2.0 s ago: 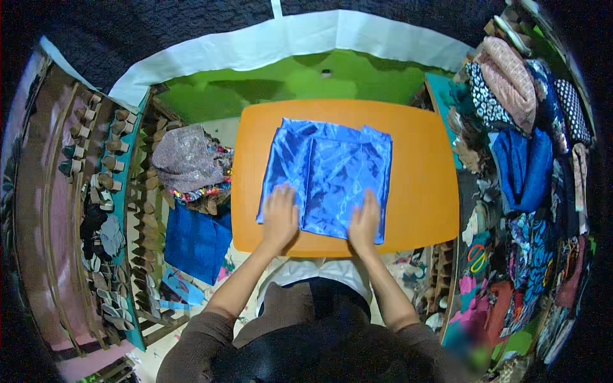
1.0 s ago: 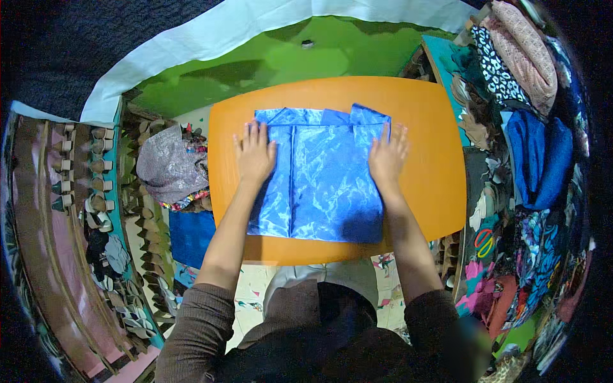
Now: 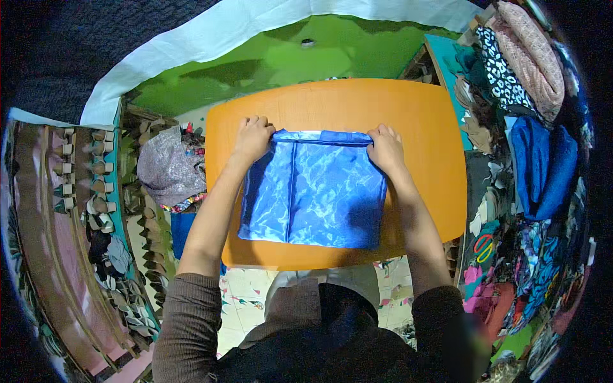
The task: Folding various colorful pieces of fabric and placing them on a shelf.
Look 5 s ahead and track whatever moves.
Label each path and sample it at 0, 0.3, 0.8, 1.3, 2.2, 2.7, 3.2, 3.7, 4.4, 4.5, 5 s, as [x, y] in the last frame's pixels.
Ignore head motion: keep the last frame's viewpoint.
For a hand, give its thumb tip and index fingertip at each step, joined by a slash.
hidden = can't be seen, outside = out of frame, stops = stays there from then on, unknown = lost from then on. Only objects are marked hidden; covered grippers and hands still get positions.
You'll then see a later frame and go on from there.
blue satin fabric: [314, 189] [309, 205] [308, 219] [313, 220] [313, 220] [306, 218] [346, 231] [329, 208] [334, 202] stops
left hand: [266, 142]/[272, 127] [252, 182]/[257, 174] [256, 241]/[259, 228] [273, 197]/[264, 178] [347, 247]/[331, 224] [360, 239]/[346, 225] [357, 272]/[354, 256] [299, 205]/[279, 199] [322, 211]/[309, 191] stops
right hand: [372, 145]/[370, 132] [375, 196]/[374, 190] [356, 247]/[357, 236] [380, 196]/[392, 181] [391, 178]/[377, 163] [369, 200]/[353, 205] [392, 237]/[379, 233] [333, 159]/[330, 151] [348, 178]/[344, 158] [354, 170]/[357, 150] [359, 192]/[370, 176]

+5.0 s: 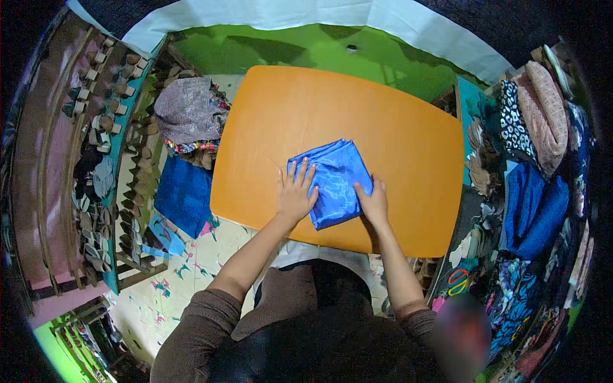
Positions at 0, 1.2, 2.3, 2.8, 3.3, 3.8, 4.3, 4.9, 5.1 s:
blue satin fabric: [333, 184] [350, 173] [366, 194] [387, 217] [408, 255] [399, 300] [440, 338] [506, 308] [508, 307]
left hand: [317, 188]/[314, 164] [339, 186]/[333, 156] [348, 181]/[334, 176] [376, 199]/[368, 193] [404, 230]/[397, 233] [401, 278]/[400, 272] [451, 326]/[455, 311] [524, 289]/[530, 272] [524, 284]/[532, 270]
right hand: [360, 183]/[374, 174] [378, 175]/[383, 159] [383, 206]/[386, 200] [396, 227]/[402, 220] [413, 271]/[416, 259] [404, 321]/[406, 309] [440, 354]/[444, 348] [502, 328]/[502, 324] [506, 329]/[507, 324]

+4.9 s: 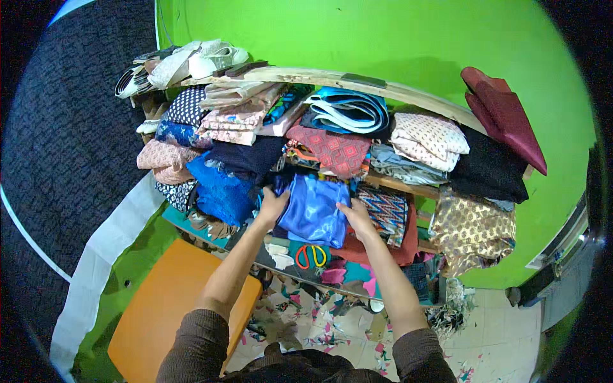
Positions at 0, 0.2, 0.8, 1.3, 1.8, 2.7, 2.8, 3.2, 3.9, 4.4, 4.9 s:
blue satin fabric: [315, 210] [318, 205] [323, 207] [325, 205] [320, 199] [311, 192] stops
left hand: [294, 192]/[284, 186] [295, 191]/[287, 180] [313, 184]/[298, 177] [307, 175]/[300, 165] [288, 193]/[284, 186] [302, 220]/[301, 207] [302, 229]/[300, 216] [305, 285]/[298, 271] outside outside outside
right hand: [341, 206]/[343, 204] [344, 198]/[345, 196] [344, 193]/[352, 188] [351, 183]/[356, 178] [348, 200]/[355, 187] [319, 227]/[319, 210] [321, 235]/[321, 217] [313, 284]/[308, 264] outside outside outside

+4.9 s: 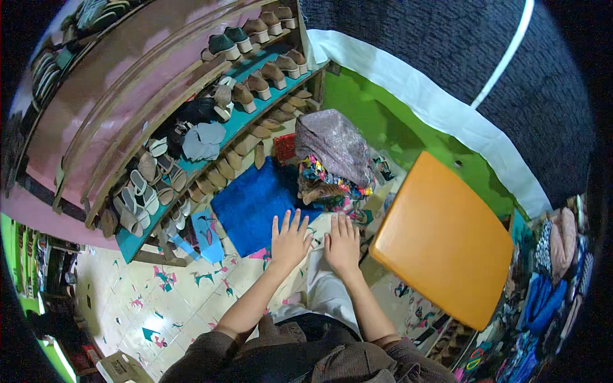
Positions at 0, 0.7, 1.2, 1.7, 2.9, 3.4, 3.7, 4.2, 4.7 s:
silver-mauve metallic fabric: [333, 146] [333, 146] [332, 140] [329, 123] [338, 209] [337, 270] [336, 280] [334, 292] [405, 331]
left hand: [312, 235]/[306, 216] [327, 153]/[324, 143] [317, 174]/[322, 154] [309, 118]/[315, 111] [317, 227]/[330, 215] [299, 258]/[310, 242] [289, 258]/[301, 243] [368, 299]/[378, 289] [417, 308]/[428, 302]
right hand: [327, 235]/[334, 216] [330, 159]/[335, 146] [339, 174]/[340, 173] [344, 153]/[343, 157] [370, 262]/[365, 256] [368, 277]/[364, 269] [390, 283]/[387, 276] [361, 308]/[387, 287] [434, 319]/[436, 306]

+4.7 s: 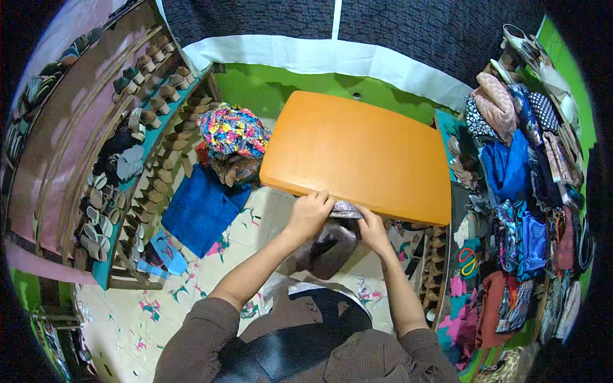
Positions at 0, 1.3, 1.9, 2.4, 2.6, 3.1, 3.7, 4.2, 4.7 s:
silver-mauve metallic fabric: [329, 241] [367, 217] [358, 209] [359, 190] [357, 184] [358, 163] [353, 174] stops
left hand: [324, 210]/[330, 200] [365, 188]/[364, 155] [360, 173]/[349, 173] [309, 150]/[316, 141] [280, 146]/[284, 139] [298, 94]/[300, 90] [337, 130]/[335, 115] [370, 189]/[369, 174] [378, 200]/[374, 185]
right hand: [358, 220]/[353, 206] [407, 183]/[406, 180] [411, 181]/[410, 169] [442, 173]/[440, 163] [455, 158]/[453, 146] [462, 131]/[464, 127] [399, 149]/[406, 140] [402, 181]/[405, 170] [411, 188]/[411, 176]

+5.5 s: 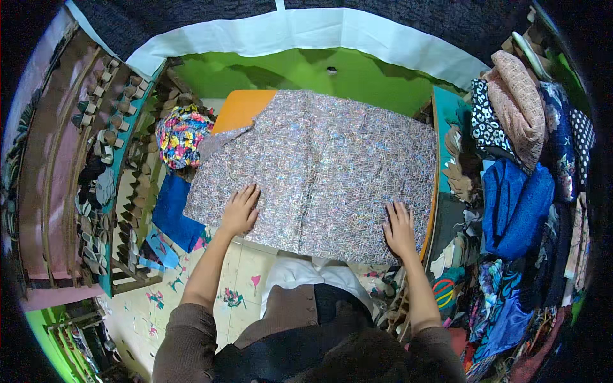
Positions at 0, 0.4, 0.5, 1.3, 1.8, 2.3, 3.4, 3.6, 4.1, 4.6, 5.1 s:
silver-mauve metallic fabric: [316, 177] [316, 179] [316, 180] [317, 189] [287, 244] [304, 214] [322, 187] [321, 191] [329, 166] [324, 169] [316, 174]
left hand: [259, 210]/[258, 188] [258, 209]/[258, 199] [257, 208]/[256, 201] [225, 234]/[224, 227] [151, 255]/[149, 250] [135, 205]/[129, 193] [245, 118]/[244, 112] [254, 118]/[249, 114] [243, 97]/[244, 90] [208, 178]/[211, 171] [245, 213]/[244, 202]
right hand: [387, 223]/[390, 205] [391, 231]/[393, 219] [392, 229]/[394, 221] [403, 252]/[406, 243] [388, 316]/[393, 317] [475, 285]/[481, 278] [423, 142]/[422, 137] [419, 149]/[419, 146] [436, 133]/[438, 128] [435, 213]/[436, 207] [416, 234]/[415, 224]

